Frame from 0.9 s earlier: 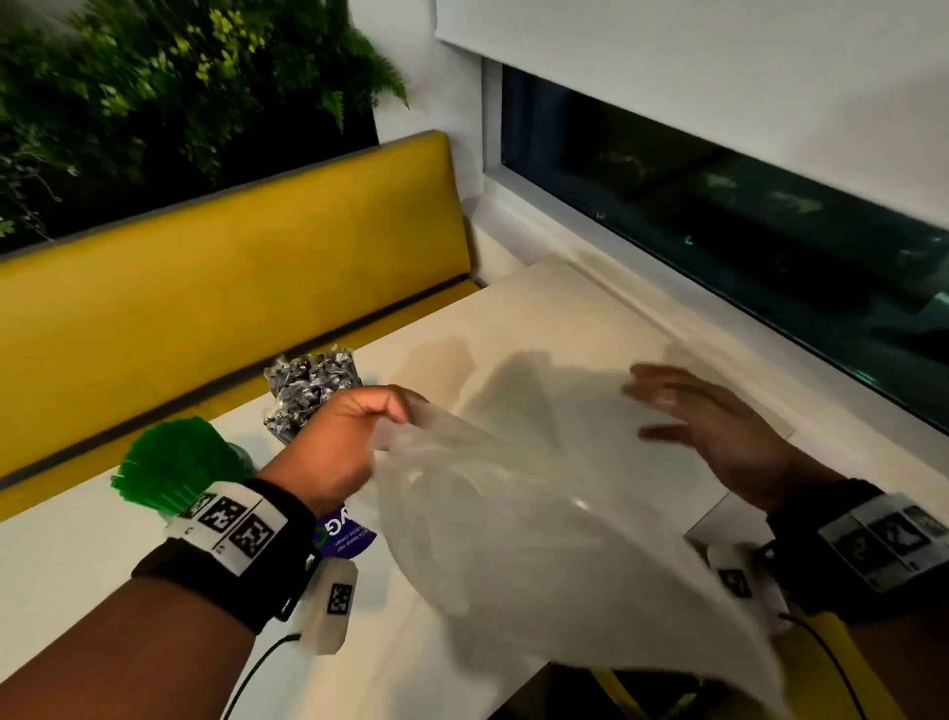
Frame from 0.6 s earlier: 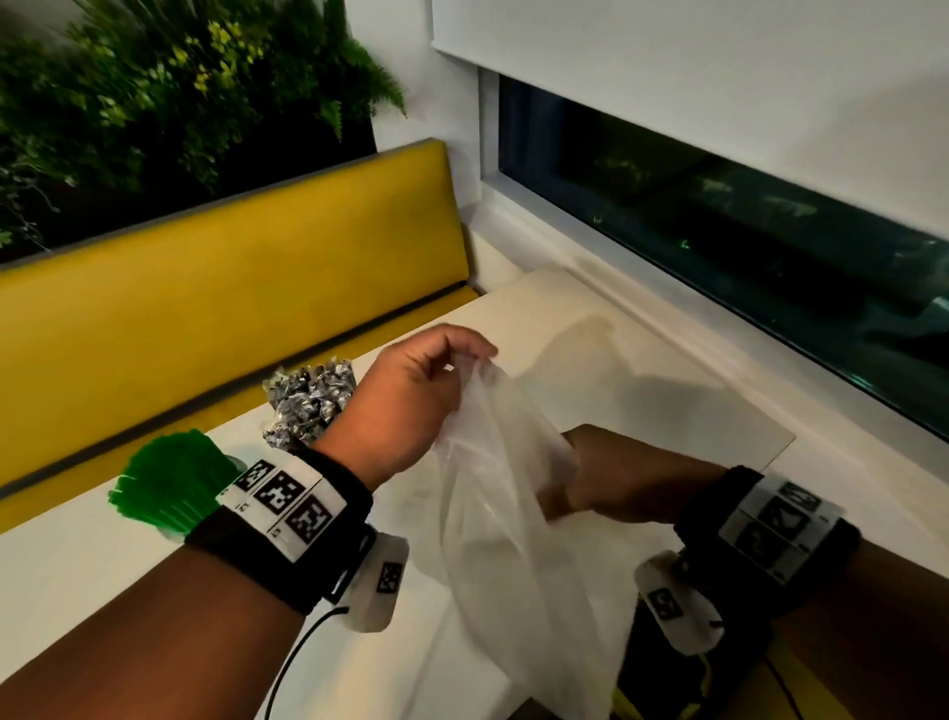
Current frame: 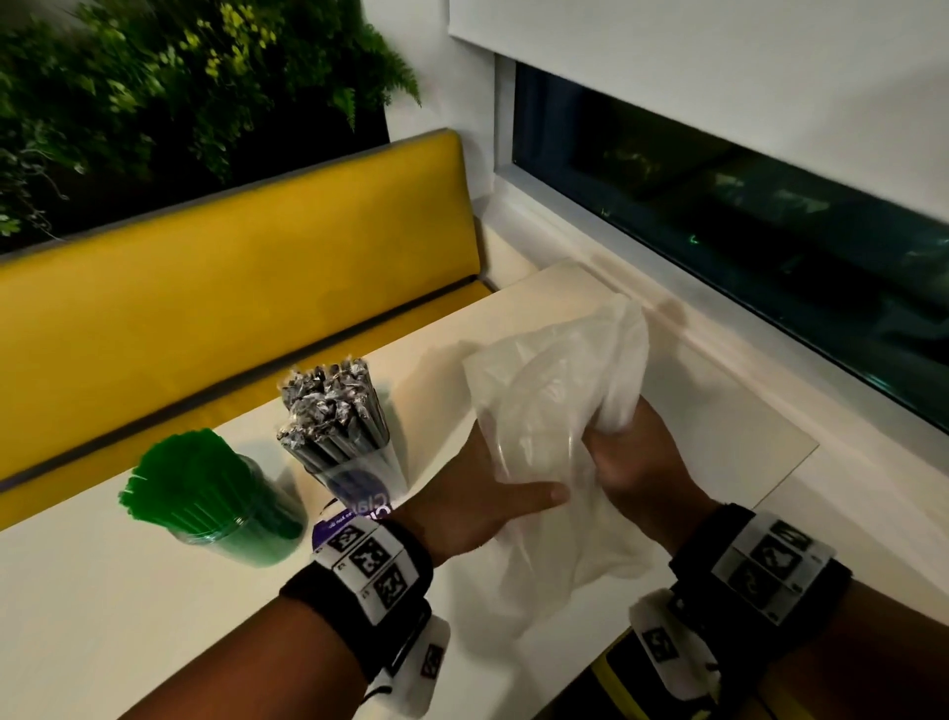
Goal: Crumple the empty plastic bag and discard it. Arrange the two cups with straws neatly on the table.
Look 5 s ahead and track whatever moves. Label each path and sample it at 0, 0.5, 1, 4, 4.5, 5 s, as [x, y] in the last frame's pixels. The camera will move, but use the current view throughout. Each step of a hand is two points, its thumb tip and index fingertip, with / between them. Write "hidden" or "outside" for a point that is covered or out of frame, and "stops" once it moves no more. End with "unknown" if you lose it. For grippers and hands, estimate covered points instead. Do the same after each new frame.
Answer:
translucent white plastic bag: [555, 445] [561, 464] [532, 445] hidden hidden hidden
left hand: [570, 484]/[529, 396] [500, 441]/[511, 432] [493, 438]/[485, 412] unknown
right hand: [572, 421]/[561, 403] [588, 409]/[607, 442] [596, 388]/[546, 412] unknown

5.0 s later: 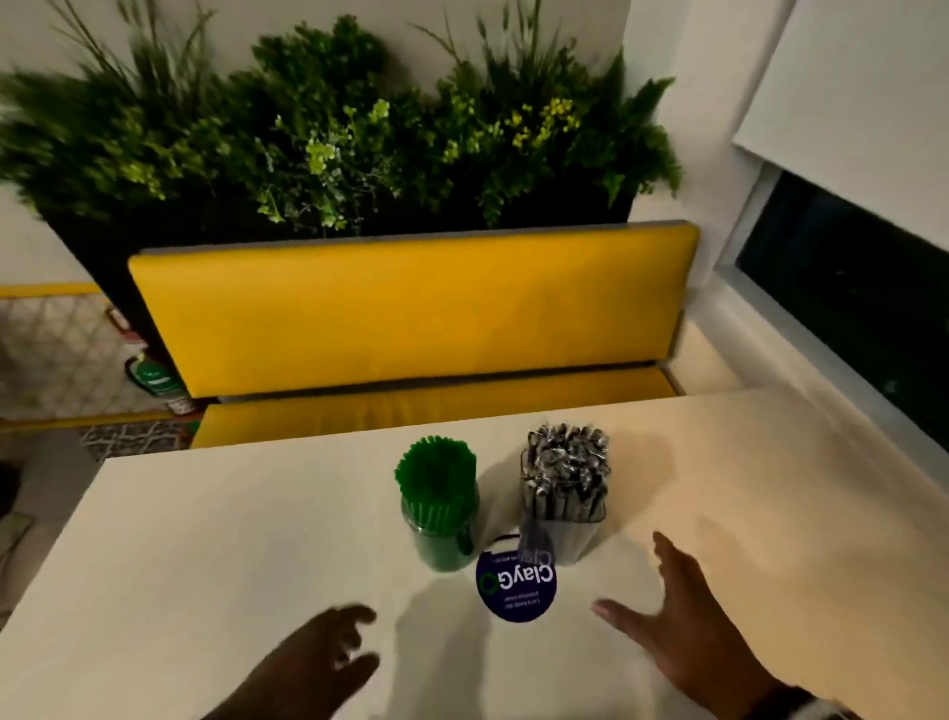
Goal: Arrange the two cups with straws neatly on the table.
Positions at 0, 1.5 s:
cup of green straws: [439, 502] [446, 411]
clear cup of wrapped dark straws: [564, 493] [560, 398]

